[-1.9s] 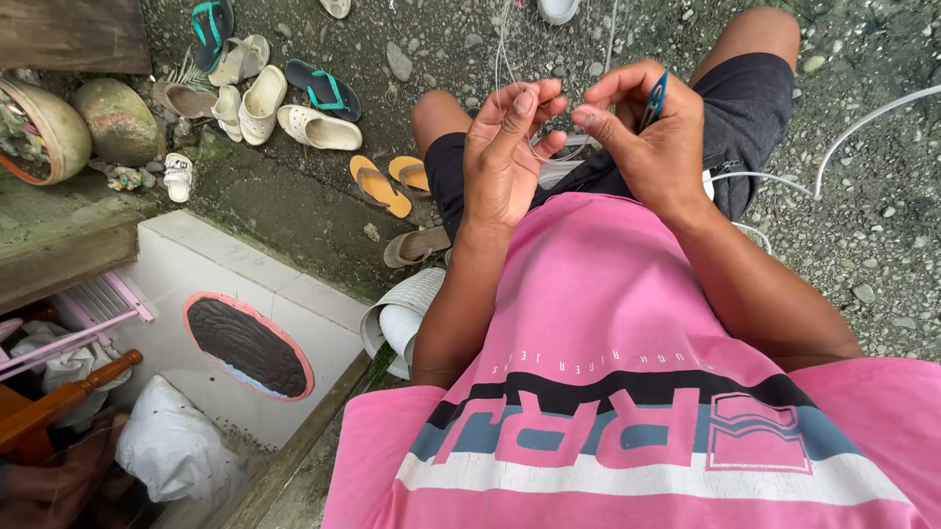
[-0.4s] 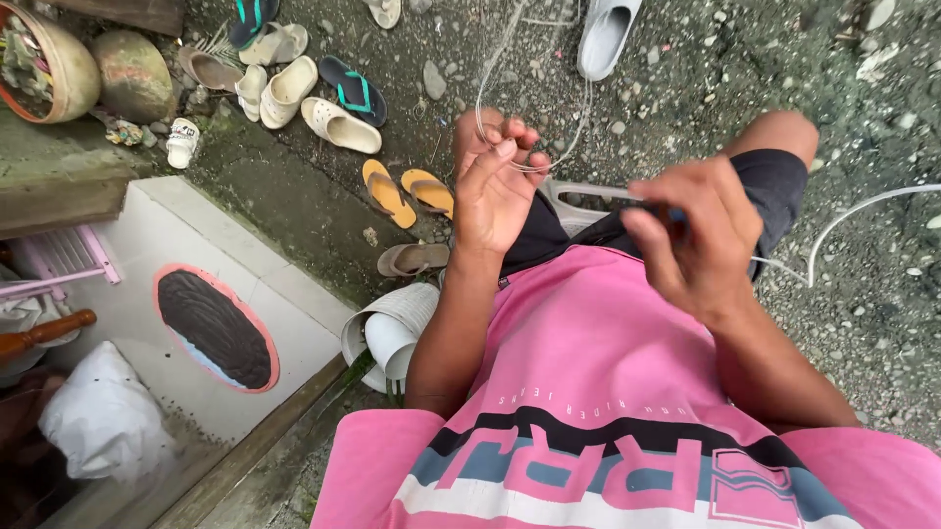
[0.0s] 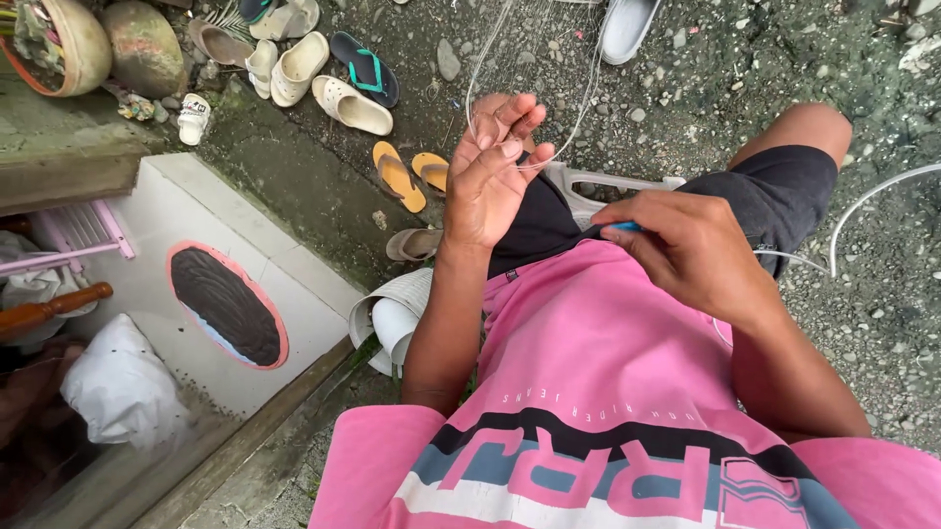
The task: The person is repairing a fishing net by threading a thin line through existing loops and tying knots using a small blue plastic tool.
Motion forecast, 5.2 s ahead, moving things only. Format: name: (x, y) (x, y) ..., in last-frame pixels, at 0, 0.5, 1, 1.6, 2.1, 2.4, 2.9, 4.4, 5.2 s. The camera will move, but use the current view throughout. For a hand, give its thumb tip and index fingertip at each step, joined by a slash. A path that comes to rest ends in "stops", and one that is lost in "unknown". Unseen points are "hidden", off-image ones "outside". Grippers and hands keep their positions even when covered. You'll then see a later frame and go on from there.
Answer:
blue plastic netting needle: (626, 226) (657, 193) (560, 164) (633, 233) (637, 263) (742, 243) (644, 177) (740, 172) (618, 323)
clear fishing net with edge line: (535, 85) (537, 78) (544, 102) (642, 88) (637, 89) (566, 75) (539, 76) (557, 89) (574, 97)
left hand: (518, 148)/(488, 151) (529, 141)/(494, 159) (537, 160)/(508, 178) (617, 129)/(621, 98) (601, 128)/(605, 112) (532, 109)/(531, 101) (491, 103)/(491, 100) (515, 116)/(513, 119) (544, 139)/(548, 140)
right hand: (611, 232)/(597, 223) (637, 216)/(612, 177) (566, 168)/(573, 157) (640, 226)/(626, 212) (604, 307)/(614, 313) (708, 227)/(692, 219) (621, 174)/(615, 173) (691, 179)/(686, 175) (604, 324)/(577, 292)

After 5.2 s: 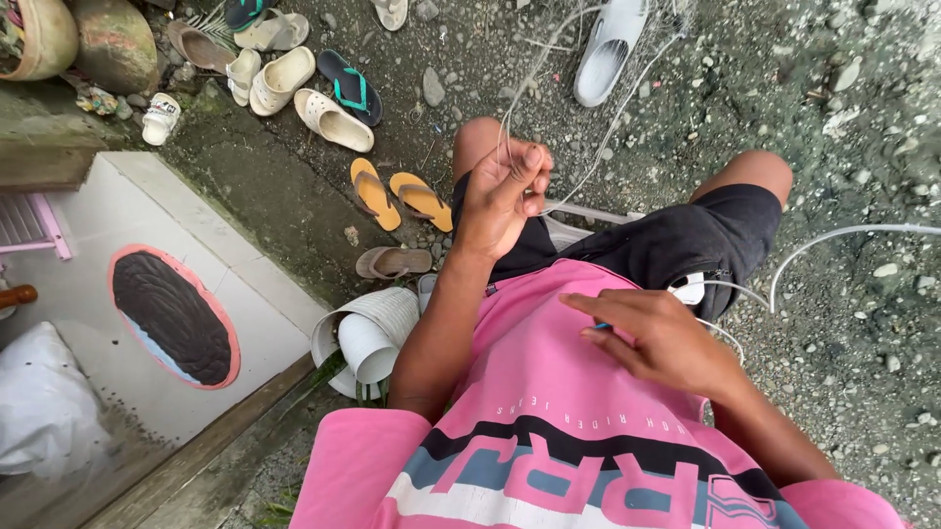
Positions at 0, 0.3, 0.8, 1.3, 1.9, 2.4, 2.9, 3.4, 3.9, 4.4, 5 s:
blue plastic netting needle: (601, 326) (590, 327) (564, 332) (574, 399) (582, 210) (585, 201) (535, 240) (584, 188) (622, 148) (687, 196) (693, 209)
clear fishing net with edge line: (566, 118) (572, 128) (572, 119) (579, 133) (572, 143) (589, 115) (605, 68) (563, 94) (599, 73) (651, 144) (657, 150)
left hand: (536, 153)/(539, 156) (541, 188)/(540, 181) (529, 190)/(512, 187) (549, 250)/(502, 214) (538, 200)/(516, 208) (543, 186)/(522, 192) (550, 174)/(532, 178) (522, 157)/(495, 167) (504, 132)/(520, 136) (626, 197)/(629, 172) (616, 184)/(617, 175)
right hand: (588, 328)/(563, 297) (574, 333)/(558, 300) (551, 331)/(544, 302) (533, 434)/(519, 341) (581, 196)/(576, 187) (594, 184)/(594, 187) (510, 291)/(503, 287) (536, 316)/(523, 292) (585, 150)/(582, 144) (647, 186)/(646, 176) (655, 198)/(653, 189)

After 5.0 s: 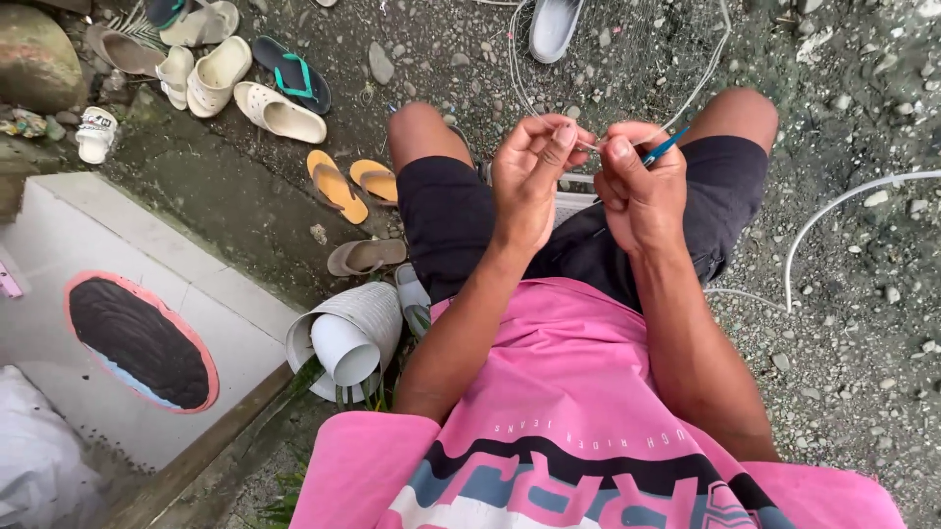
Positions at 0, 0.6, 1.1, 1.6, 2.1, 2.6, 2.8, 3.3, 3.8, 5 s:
blue plastic netting needle: (660, 150) (670, 157) (567, 151) (536, 162) (543, 121) (508, 260) (494, 315) (496, 247) (498, 182) outside
clear fishing net with edge line: (610, 85) (586, 105) (546, 99) (538, 63) (529, 49) (515, 28) (530, 45) (522, 74) (528, 64) (473, 46)
left hand: (568, 130)/(569, 121) (564, 160)/(545, 147) (531, 169)/(512, 156) (512, 170)/(496, 144) (511, 156)/(495, 135) (484, 139)/(467, 115) (500, 148)/(484, 123) (479, 151)/(494, 170) (485, 149)/(502, 161) (498, 147)/(480, 137)
right hand: (616, 143)/(613, 134) (695, 141)/(669, 120) (571, 135)/(585, 140) (513, 198)/(498, 157) (524, 185)/(505, 173) (558, 260)/(587, 210) (477, 322)/(467, 284) (548, 174)/(554, 150) (502, 193)/(487, 151) (506, 3)/(490, 15)

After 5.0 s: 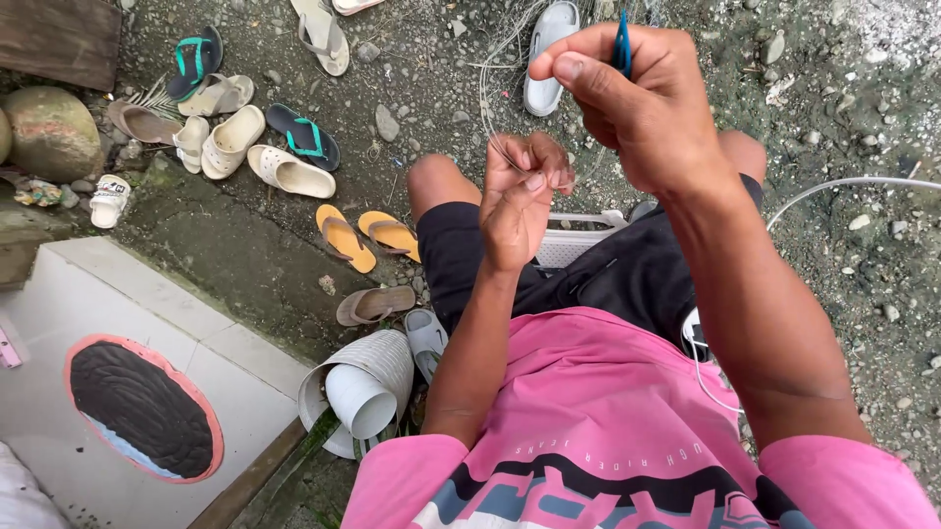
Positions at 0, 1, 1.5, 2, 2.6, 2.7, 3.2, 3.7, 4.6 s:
blue plastic netting needle: (622, 47) (578, 205) (592, 198) (608, 200) (644, 215) (691, 217) (637, 304) (651, 190) (554, 361)
clear fishing net with edge line: (522, 96) (563, 77) (583, 124) (599, 140) (638, 128) (644, 131) (636, 151) (607, 123) (565, 150)
left hand: (541, 181)/(524, 173) (539, 213)/(532, 192) (547, 187)/(556, 210) (559, 183)/(564, 215) (599, 190)/(592, 219) (602, 187)/(602, 216) (612, 196)/(613, 219) (555, 192)/(556, 210) (568, 223)/(545, 224)
right hand: (557, 59)/(538, 69) (527, 237)/(500, 208) (602, 191)/(600, 183) (615, 185)/(621, 182) (638, 211)/(637, 181) (639, 220)/(639, 184) (630, 306)/(622, 284) (627, 198)/(617, 170) (529, 334)/(509, 323)

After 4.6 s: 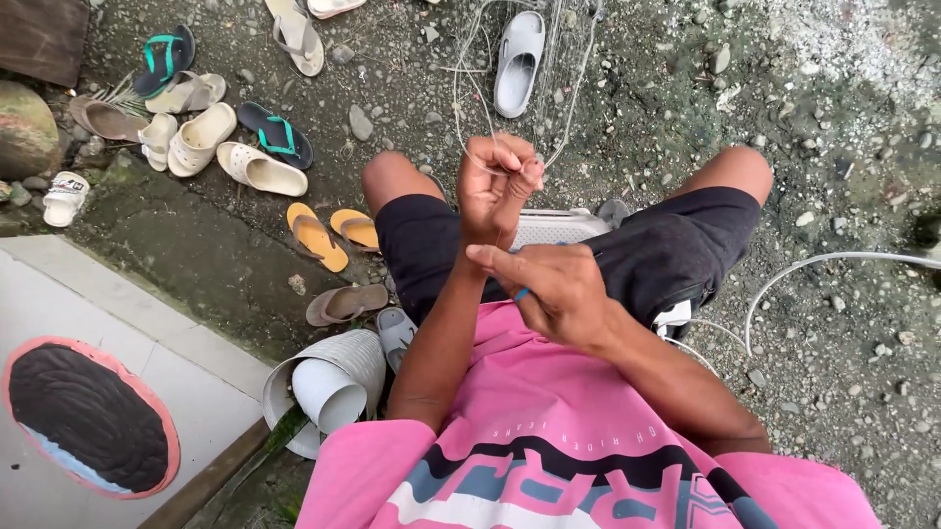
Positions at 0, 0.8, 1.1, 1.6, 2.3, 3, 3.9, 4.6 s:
blue plastic netting needle: (522, 294) (653, 138) (648, 132) (662, 118) (475, 172) (432, 160) (440, 167) (417, 151)
clear fishing net with edge line: (529, 91) (557, 120) (566, 119) (579, 117) (501, 102) (483, 88) (486, 95) (470, 87)
blue-handled scissors: hidden (548, 251) (548, 251) (548, 251) hidden hidden (526, 126) hidden
left hand: (534, 165)/(512, 168) (480, 120)/(495, 98) (478, 115)/(500, 116) (546, 138)/(511, 136) (487, 135)/(477, 143) (478, 130)/(459, 135) (481, 128)/(461, 136) (465, 124)/(445, 126)
right hand: (498, 268)/(478, 258) (620, 119)/(626, 120) (618, 112)/(621, 114) (625, 100)/(627, 103) (476, 159)/(468, 147) (521, 249)/(520, 251) (518, 131)/(532, 126) (519, 186)/(518, 192)

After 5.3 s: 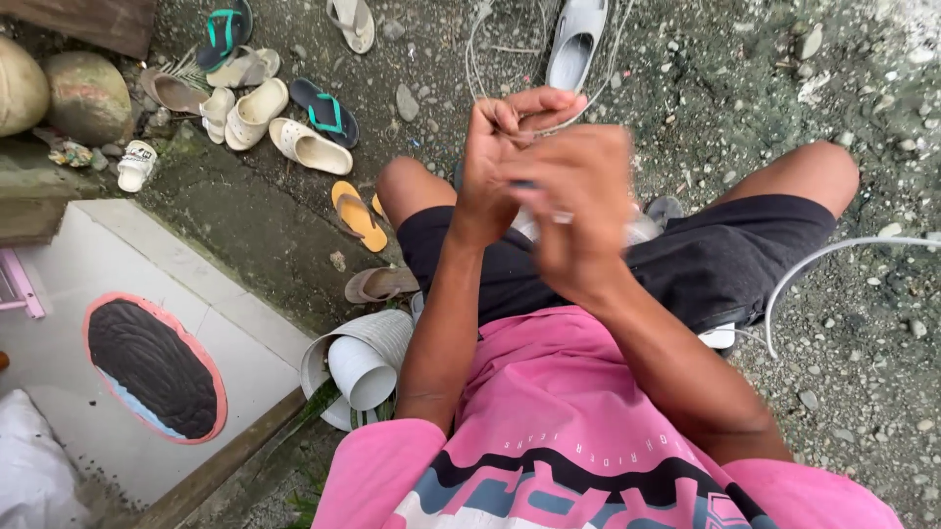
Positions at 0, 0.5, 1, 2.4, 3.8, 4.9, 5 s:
blue plastic netting needle: (525, 185) (679, 84) (573, 102) (636, 157) (669, 129) (734, 152) (735, 178)
clear fishing net with edge line: (544, 76) (492, 74) (531, 58) (529, 89) (577, 88) (591, 54) (583, 60)
left hand: (532, 143)/(514, 135) (484, 115)/(460, 109) (607, 156)/(590, 89) (548, 153)/(548, 150) (533, 126)/(510, 118) (589, 163)/(545, 155) (583, 162)/(541, 159)
right hand: (524, 192)/(506, 170) (696, 61)/(700, 43) (566, 111)/(550, 100) (563, 165)/(576, 120) (620, 112)/(623, 116) (671, 135)/(673, 129) (667, 139)/(668, 137)

